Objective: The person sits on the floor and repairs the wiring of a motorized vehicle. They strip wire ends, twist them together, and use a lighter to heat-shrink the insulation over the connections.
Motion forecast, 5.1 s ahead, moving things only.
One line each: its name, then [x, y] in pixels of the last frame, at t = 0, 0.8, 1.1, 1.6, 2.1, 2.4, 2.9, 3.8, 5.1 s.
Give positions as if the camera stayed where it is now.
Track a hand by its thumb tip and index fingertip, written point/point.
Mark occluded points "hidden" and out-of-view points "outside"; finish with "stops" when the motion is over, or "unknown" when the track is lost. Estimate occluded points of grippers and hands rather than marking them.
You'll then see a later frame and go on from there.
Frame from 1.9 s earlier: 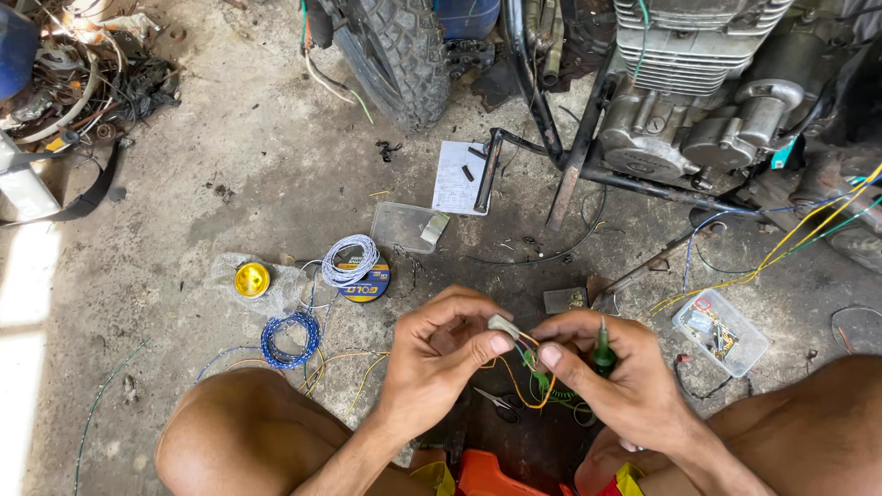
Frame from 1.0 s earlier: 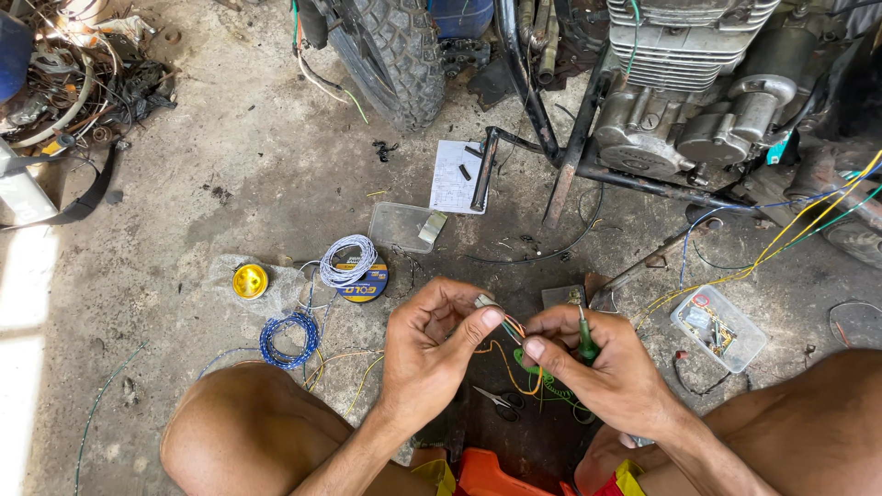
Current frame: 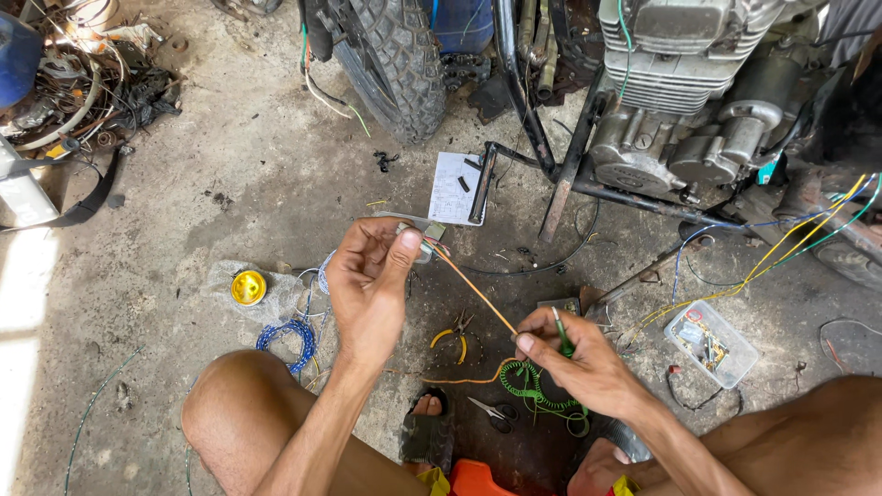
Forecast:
white connector with orange wire: [408, 233] [404, 214] [400, 203] [422, 229] [504, 231] [529, 241] [563, 275] [702, 287] [580, 289]
green test probe with coiled cord: [565, 342] [557, 318] [523, 360] [512, 356] stops
dark gray ignition module box: [557, 306] [557, 306] [557, 306] [557, 306] [557, 306] [557, 306] [561, 306] [564, 306] [542, 268]
left hand: [413, 236]/[406, 232] [400, 220]/[399, 203] [396, 209]/[400, 191] [413, 235]/[429, 213] [503, 238]/[515, 220] [513, 239]/[526, 236] [554, 267]/[553, 271] [563, 322]/[563, 292] [539, 322]/[554, 255]
right hand: [521, 342]/[519, 346] [536, 311]/[530, 314] [515, 324]/[517, 333] [499, 300]/[504, 302] [548, 301]/[539, 286] [591, 282]/[578, 291] [563, 286]/[573, 264] [709, 302]/[693, 288] [586, 305]/[591, 293]

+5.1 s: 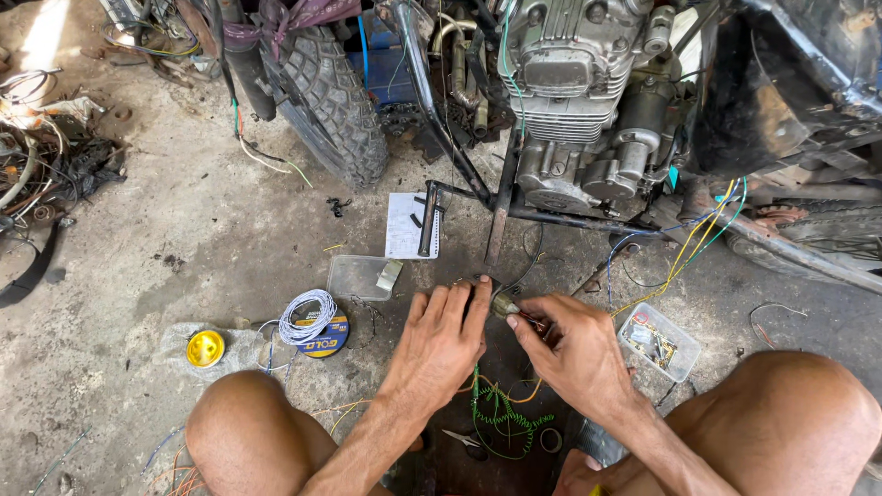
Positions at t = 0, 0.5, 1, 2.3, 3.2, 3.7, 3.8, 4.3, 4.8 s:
white connector with orange wire: [509, 307] [522, 301] [533, 325] [531, 272] [555, 260] [533, 247] [534, 248] [638, 339] [658, 315]
dark gray ignition module box: [477, 292] [488, 285] [493, 321] [485, 252] [533, 239] [512, 243] [511, 247] [647, 328] [685, 283]
left hand: [482, 342]/[484, 279] [495, 323]/[503, 273] [510, 350]/[506, 287] [520, 263]/[488, 220] [531, 244]/[512, 225] [510, 246]/[487, 228] [509, 245]/[484, 226] [623, 326]/[612, 289] [621, 299]/[610, 269]
right hand: [514, 321]/[519, 310] [524, 310]/[534, 308] [544, 326]/[526, 294] [535, 262]/[529, 242] [551, 279]/[556, 285] [564, 311]/[571, 316] [577, 310]/[582, 319] [667, 301]/[633, 291] [690, 280]/[675, 280]

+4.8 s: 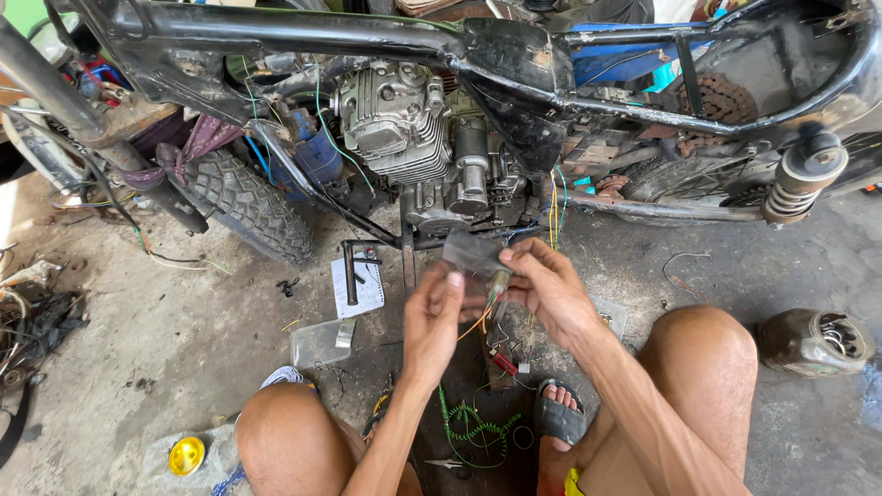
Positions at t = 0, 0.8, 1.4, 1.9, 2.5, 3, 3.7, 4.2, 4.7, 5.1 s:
white connector with orange wire: [498, 285] [632, 241] [617, 226] [524, 219] [488, 233] [493, 237] [499, 242] [527, 234] [528, 229] [503, 229]
dark gray ignition module box: [473, 254] [620, 207] [605, 190] [500, 198] [471, 212] [478, 214] [479, 225] [500, 246] [497, 221] [490, 211]
thin blue harness wire: [512, 238] [512, 238] [526, 229] [523, 217] [519, 197] [520, 194] [515, 198] [499, 214] [523, 192] hidden
left hand: [460, 281]/[457, 263] [513, 287]/[524, 276] [519, 243]/[528, 242] [488, 212]/[492, 197] [463, 228]/[469, 220] [461, 244]/[470, 237] [462, 243]/[473, 237] [459, 245]/[469, 238] [453, 240]/[462, 228] [485, 252]/[483, 241]
right hand: [504, 252]/[504, 256] [648, 209]/[652, 217] [641, 195]/[638, 203] [534, 191]/[530, 206] [498, 203]/[496, 235] [503, 206]/[500, 234] [515, 210]/[501, 237] [512, 199]/[521, 238] [522, 193]/[524, 227] [526, 199]/[515, 225]

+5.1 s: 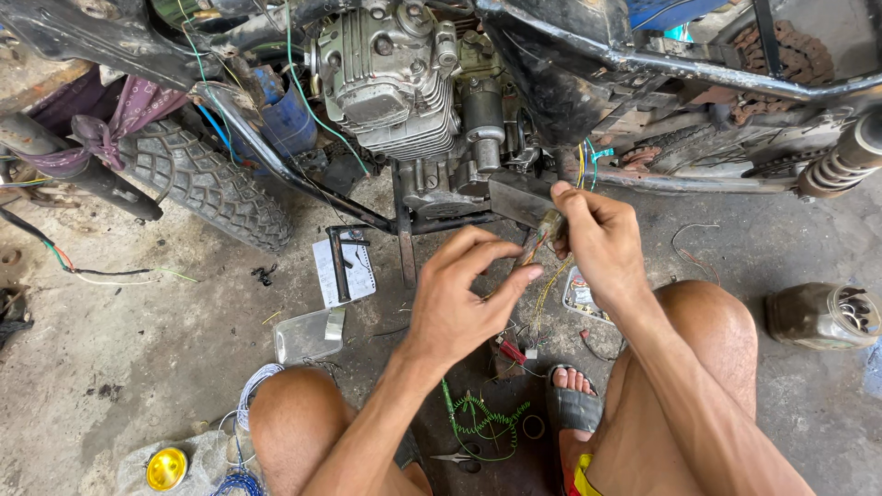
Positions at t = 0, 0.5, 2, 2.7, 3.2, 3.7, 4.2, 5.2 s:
white connector with orange wire: [546, 229] [512, 239] [495, 275] [493, 302] [500, 292] [496, 279] [336, 205] [400, 224]
dark gray ignition module box: [521, 201] [496, 196] [469, 224] [478, 262] [490, 248] [503, 242] [504, 214] [455, 113]
left hand: [534, 266]/[528, 250] [515, 250]/[508, 223] [499, 284]/[491, 264] [489, 316]/[492, 294] [477, 311]/[493, 295] [487, 294]/[494, 277] [334, 220]/[325, 209] [398, 239]/[391, 219]
right hand: [567, 186]/[551, 217] [542, 210]/[527, 193] [508, 267]/[492, 200] [503, 300]/[482, 236] [506, 290]/[494, 226] [505, 286]/[489, 230] [520, 235]/[527, 181] [462, 140]/[503, 118]

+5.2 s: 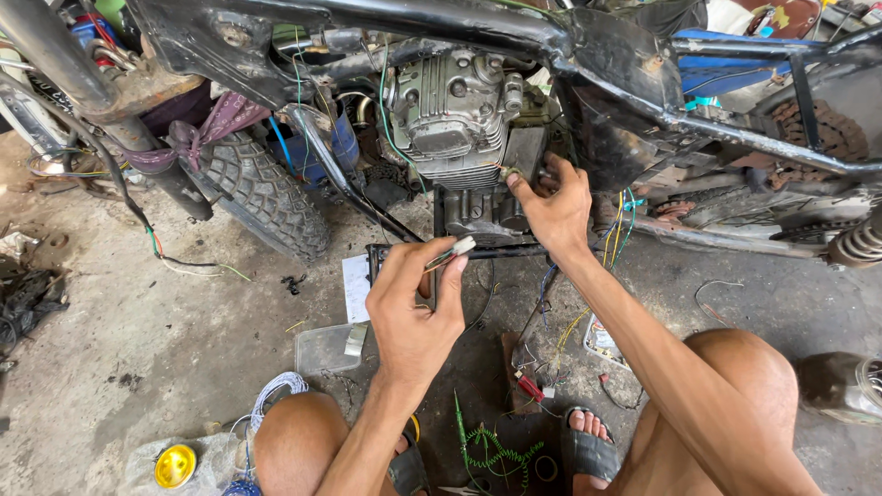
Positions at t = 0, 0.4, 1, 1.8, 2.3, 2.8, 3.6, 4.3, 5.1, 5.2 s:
white connector with orange wire: [463, 245] [474, 249] [465, 241] [475, 247] [518, 256] [542, 273] [547, 278] [546, 297] [538, 315] [537, 317]
dark gray ignition module box: [524, 153] [527, 153] [548, 174] [571, 145] stops
left hand: [459, 259]/[456, 240] [467, 263]/[470, 243] [454, 256]/[457, 237] [465, 265]/[468, 241] [492, 275]/[483, 238] [516, 292]/[515, 285] [518, 284]/[518, 277] [517, 292]/[520, 288] [517, 295]/[525, 299] [517, 297]/[528, 301]
right hand: [513, 176]/[550, 160] [528, 173]/[551, 157] [565, 186]/[568, 186] [561, 212]/[568, 209] [531, 253]/[526, 263] [551, 274]/[543, 285] [555, 284]/[547, 286] [539, 318]/[549, 291] [531, 327]/[545, 309] [530, 329]/[543, 312]

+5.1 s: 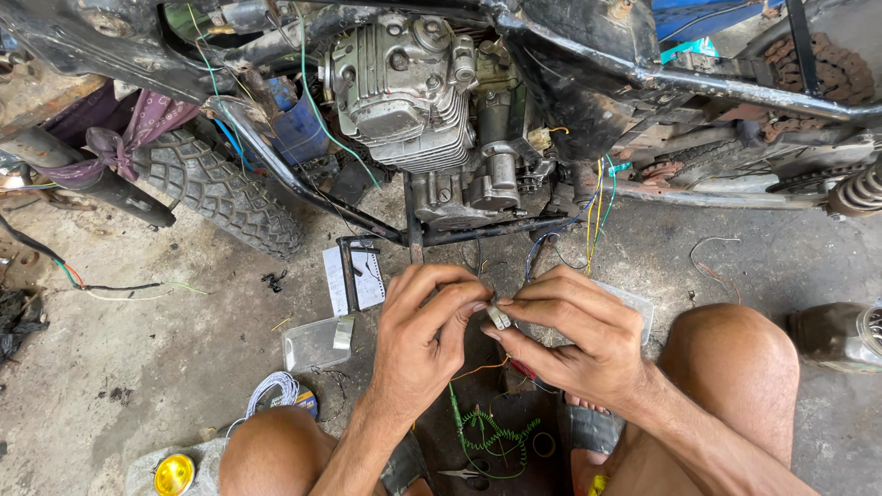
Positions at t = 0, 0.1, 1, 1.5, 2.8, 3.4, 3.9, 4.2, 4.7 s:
white connector with orange wire: [498, 317] [496, 319] [495, 321] [493, 322] [505, 283] [503, 282] [484, 300] [413, 342] [413, 356]
left hand: [473, 295]/[484, 298] [474, 297]/[486, 300] [479, 304]/[484, 301] [457, 299]/[476, 301] [480, 307]/[475, 303] [449, 299]/[470, 280] [469, 317]/[477, 310] [412, 339]/[422, 342] [417, 367]/[423, 360]
right hand: [489, 331]/[503, 310] [488, 334]/[501, 314] [487, 333]/[498, 314] [490, 336]/[494, 308] [511, 296]/[504, 286] [513, 285]/[508, 289] [504, 293]/[499, 314] [503, 344]/[510, 343] [485, 355]/[489, 354]

